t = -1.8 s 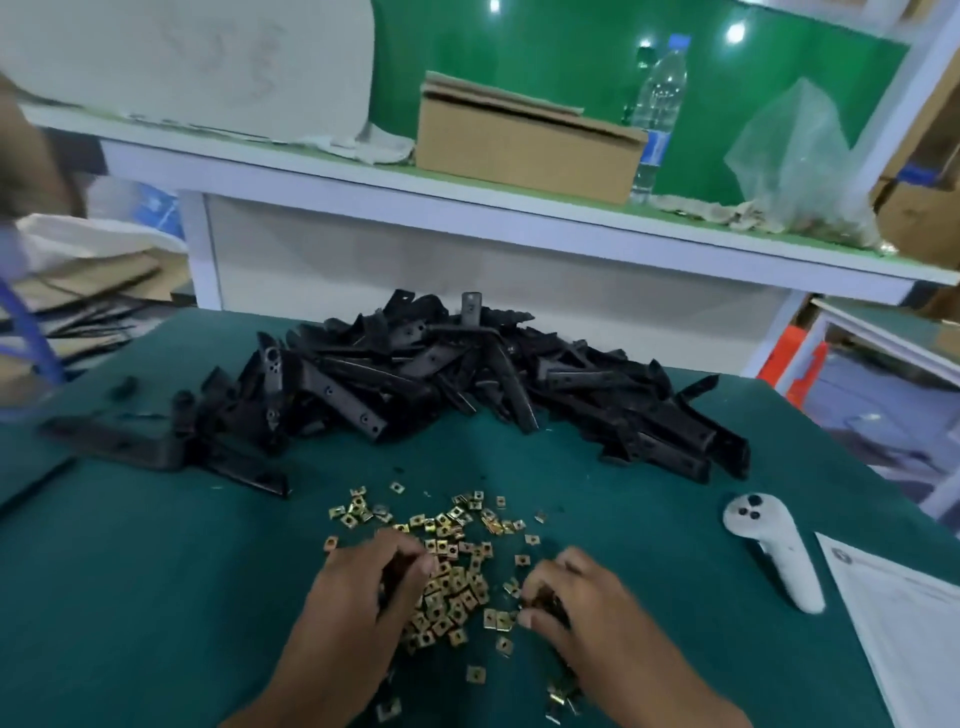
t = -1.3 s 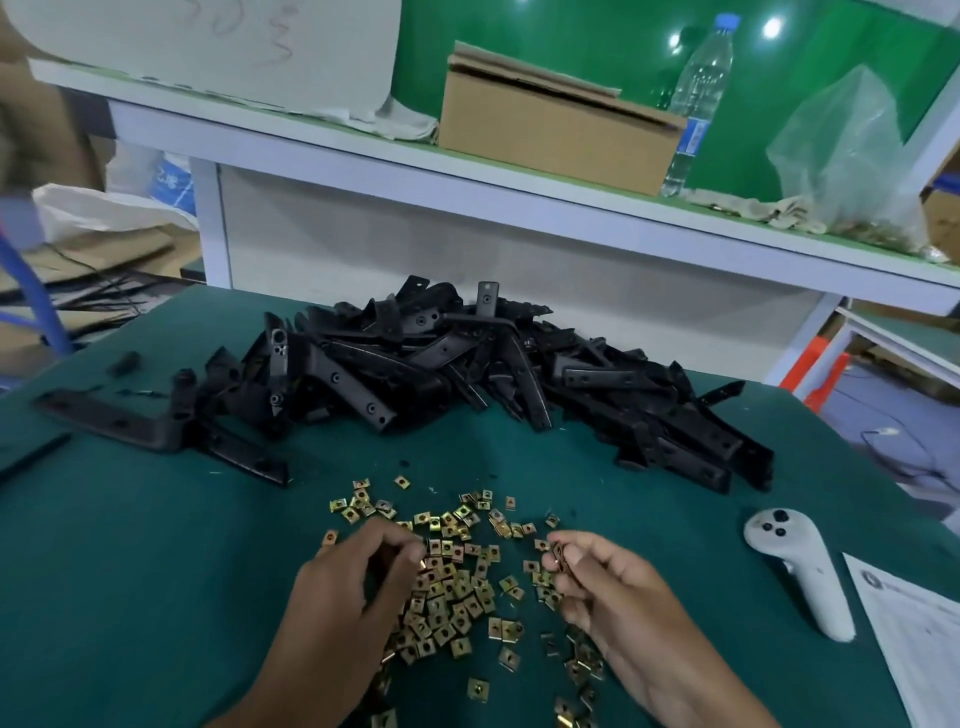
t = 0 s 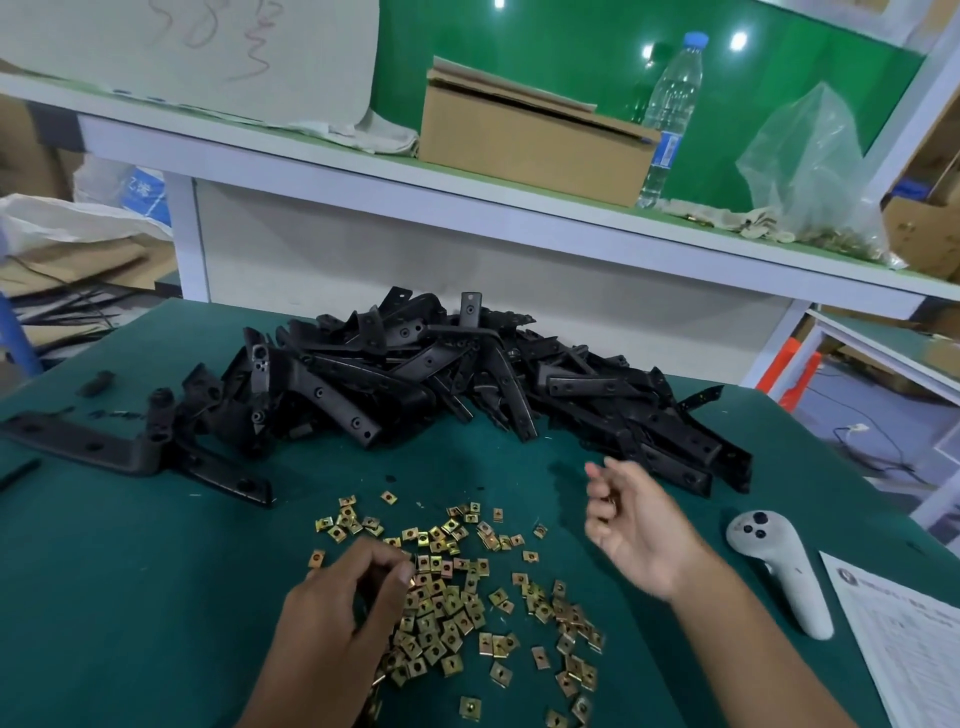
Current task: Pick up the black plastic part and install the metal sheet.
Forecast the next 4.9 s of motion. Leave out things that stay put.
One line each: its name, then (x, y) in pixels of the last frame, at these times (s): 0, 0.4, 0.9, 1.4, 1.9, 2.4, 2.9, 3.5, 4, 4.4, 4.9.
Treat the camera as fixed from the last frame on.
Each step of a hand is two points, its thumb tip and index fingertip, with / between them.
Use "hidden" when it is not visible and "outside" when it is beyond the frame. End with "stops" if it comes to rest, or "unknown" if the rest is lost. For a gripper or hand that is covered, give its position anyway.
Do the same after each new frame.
black plastic bracket: (579, 387) (591, 396) (441, 524) (425, 607) (437, 658) (438, 670) (434, 683) stops
brass metal clip: hidden hidden hidden (547, 582) (583, 593) (526, 565) (509, 594) (502, 607) (492, 620) stops
left hand: (410, 575)/(415, 585) (403, 575)/(409, 588) (373, 525)/(355, 491) (371, 543)/(372, 513) (450, 606)/(443, 553) (460, 623)/(447, 557) (465, 639)/(454, 558) (470, 641)/(461, 562) (466, 631)/(454, 558) (465, 627)/(461, 563) (467, 631)/(462, 562)
right hand: (597, 463)/(584, 473) (628, 426)/(618, 437) (535, 581)/(532, 648) (552, 587)/(522, 566) (557, 546)/(538, 534) (531, 576)/(508, 555) (516, 580)/(500, 581) (507, 597)/(506, 602) (521, 578)/(489, 599) (536, 601)/(515, 560) (529, 584)/(512, 553)

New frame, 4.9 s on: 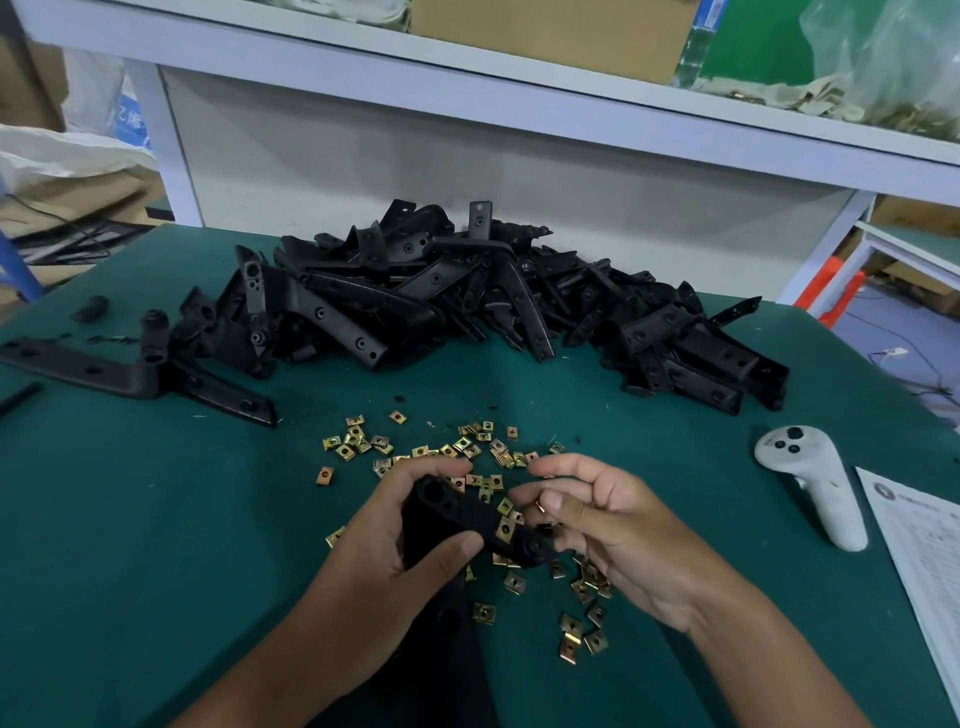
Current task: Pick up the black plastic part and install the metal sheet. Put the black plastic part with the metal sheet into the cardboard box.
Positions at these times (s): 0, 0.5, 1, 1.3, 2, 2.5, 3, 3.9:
black plastic bracket: (442, 593) (442, 593) (444, 596) (489, 595) (495, 600) (481, 596) (520, 603) hidden
brass metal clip: (506, 530) (507, 530) (510, 532) (553, 554) (563, 570) (555, 541) (546, 509) hidden
brass metal clip: (543, 507) (546, 483) (548, 469) (528, 491) (512, 519) (498, 526) (483, 502) hidden
left hand: (477, 542)/(470, 474) (477, 542)/(470, 475) (476, 543)/(466, 469) (489, 550)/(497, 511) (488, 556)/(506, 501) (480, 544)/(491, 500) (468, 547)/(481, 500) unknown
right hand: (543, 498)/(526, 469) (532, 492)/(534, 476) (551, 471)/(539, 458) (531, 498)/(534, 490) (518, 501)/(510, 510) (515, 513)/(495, 504) (576, 543)/(578, 505) unknown

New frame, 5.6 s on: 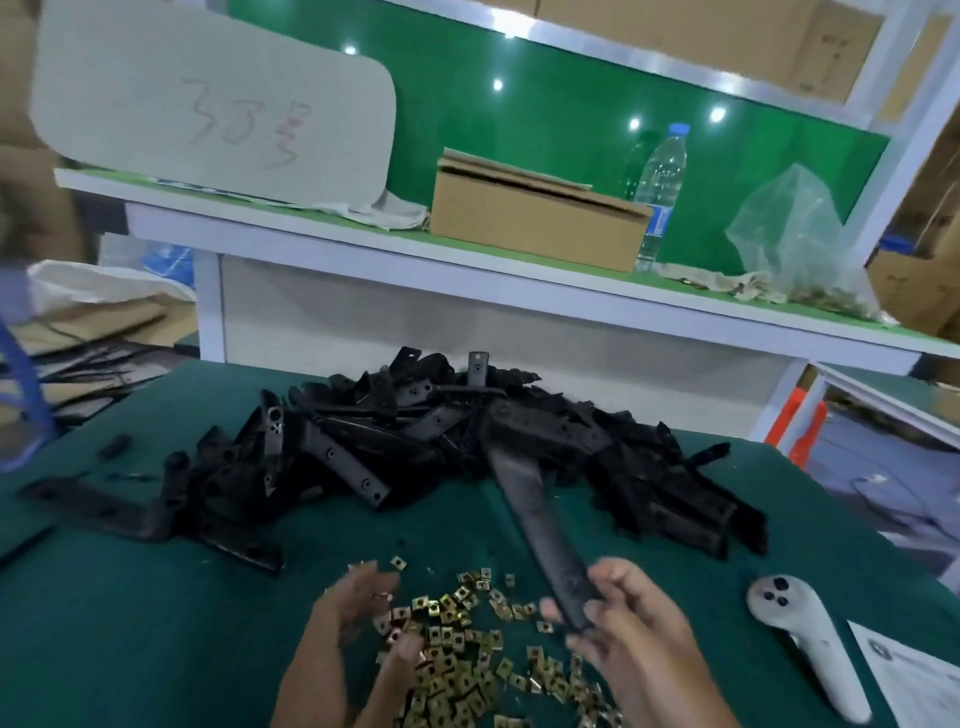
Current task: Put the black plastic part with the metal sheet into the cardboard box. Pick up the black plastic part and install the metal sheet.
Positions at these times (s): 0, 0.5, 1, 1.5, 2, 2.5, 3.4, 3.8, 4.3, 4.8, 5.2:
black plastic bracket: (528, 488) (417, 720) outside outside outside outside outside outside outside stops
brass metal clip: hidden (531, 702) (543, 655) (554, 670) (531, 684) (528, 699) (530, 713) outside outside outside outside
brass metal clip: hidden hidden hidden hidden hidden hidden (559, 655) (531, 680) (515, 707) (517, 707) (517, 720)
left hand: (419, 617)/(379, 559) (423, 640)/(417, 600) outside/(486, 664) outside/(484, 662) outside/(485, 655) (477, 720)/(478, 663) (491, 722)/(486, 673) outside/(509, 663) outside/(492, 703) outside/(493, 696) outside/(491, 705)
right hand: (577, 611)/(587, 595) (525, 706)/(523, 684) (549, 657)/(532, 635) (554, 651)/(549, 680) (534, 678)/(522, 673) (539, 662)/(518, 672) (557, 643)/(567, 663) (537, 679)/(520, 658) (526, 698)/(512, 691) stops

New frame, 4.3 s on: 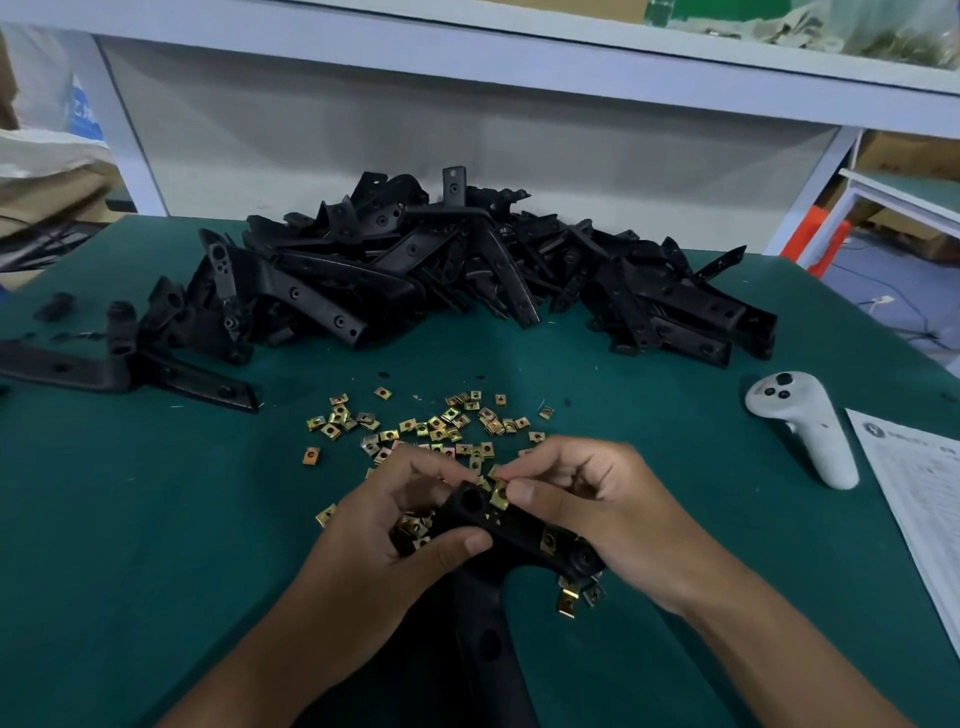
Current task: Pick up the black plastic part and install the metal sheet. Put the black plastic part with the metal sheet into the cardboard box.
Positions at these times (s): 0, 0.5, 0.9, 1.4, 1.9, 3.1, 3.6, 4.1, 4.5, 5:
black plastic bracket: (480, 588) (480, 591) (481, 591) (464, 559) (606, 512) hidden hidden hidden hidden hidden
black plastic bracket: (492, 248) (492, 248) (492, 248) (492, 248) (492, 248) (492, 248) (492, 245) (464, 265) (340, 436) (378, 492)
brass metal clip: (549, 542) (552, 547) (555, 550) (508, 473) (614, 438) hidden hidden hidden hidden hidden
brass metal clip: (499, 494) (502, 494) (501, 503) (452, 456) (536, 445) hidden hidden hidden hidden hidden
left hand: (488, 538)/(474, 491) (485, 538)/(475, 485) (486, 538)/(473, 492) (453, 476)/(434, 449) (525, 479)/(510, 430) unknown
right hand: (511, 485)/(497, 481) (515, 482)/(498, 480) (513, 482)/(492, 485) (495, 524)/(488, 449) (639, 461)/(644, 408) unknown

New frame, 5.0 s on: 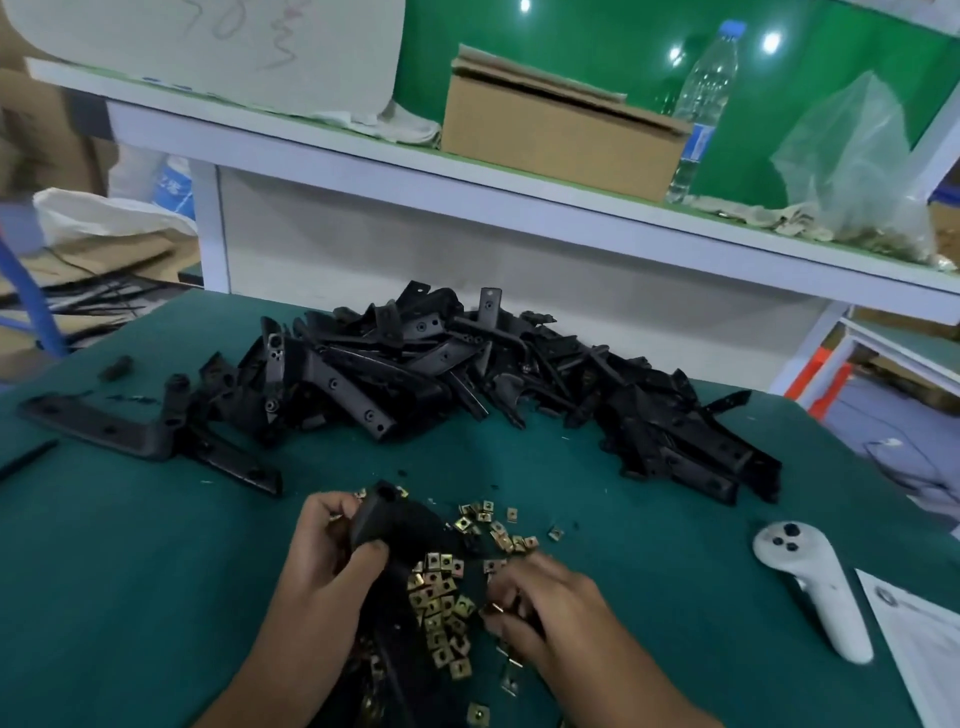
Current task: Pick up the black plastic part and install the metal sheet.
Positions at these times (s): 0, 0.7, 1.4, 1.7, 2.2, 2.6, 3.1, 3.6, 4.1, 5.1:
black plastic bracket: (390, 603) (390, 625) (392, 627) (393, 632) (397, 636) (406, 648) (422, 652) (425, 656) (425, 655) (427, 681)
brass metal clip: (497, 608) (504, 580) (511, 552) (515, 546) (507, 555) (506, 551) (496, 578) (501, 586) stops
left hand: (376, 538)/(374, 532) (386, 553)/(400, 560) (390, 559)/(402, 556) (387, 561)/(397, 565) (400, 557)/(417, 565) (423, 553)/(417, 586) (483, 629)/(445, 572) (487, 631)/(446, 571) (487, 631)/(441, 572) (494, 626)/(442, 577)
right hand: (480, 609)/(484, 586) (485, 594)/(472, 573) (512, 564)/(508, 568) (513, 561)/(499, 541) (515, 555)/(505, 553) (517, 555)/(506, 554) (489, 579)/(486, 591) (493, 559)/(485, 590) (491, 566)/(497, 597) (496, 563)/(493, 601)

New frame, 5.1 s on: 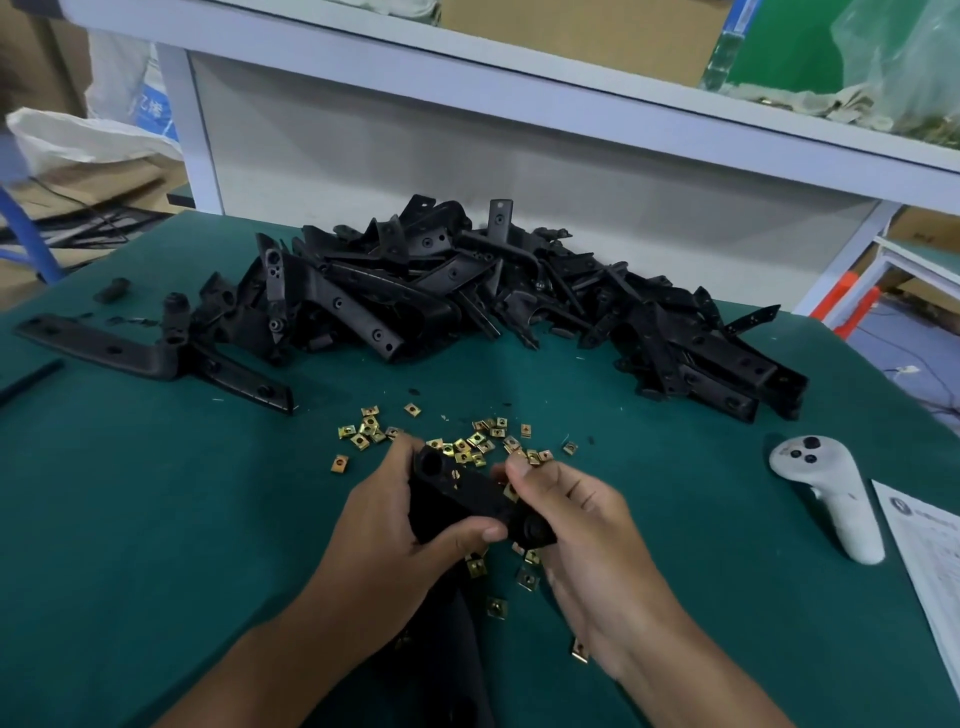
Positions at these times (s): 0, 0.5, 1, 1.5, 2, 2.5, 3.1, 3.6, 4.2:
black plastic bracket: (442, 570) (447, 589) (443, 579) (431, 539) (459, 575) (480, 591) stops
brass metal clip: (511, 491) (520, 519) (501, 504) (467, 451) (521, 509) (554, 539) (555, 541) stops
left hand: (509, 523)/(455, 481) (512, 539)/(462, 496) (506, 517)/(453, 479) (460, 466)/(438, 448) (516, 545)/(458, 506) (515, 533)/(493, 509) (506, 520)/(514, 508) (507, 522)/(509, 504) (503, 527)/(496, 513)
right hand: (511, 465)/(508, 503) (510, 486)/(530, 511) (531, 467)/(493, 490) (469, 594)/(480, 574) (533, 468)/(527, 476) (523, 476)/(517, 454) (527, 475)/(528, 469) (523, 474)/(518, 480) (529, 476)/(525, 490)

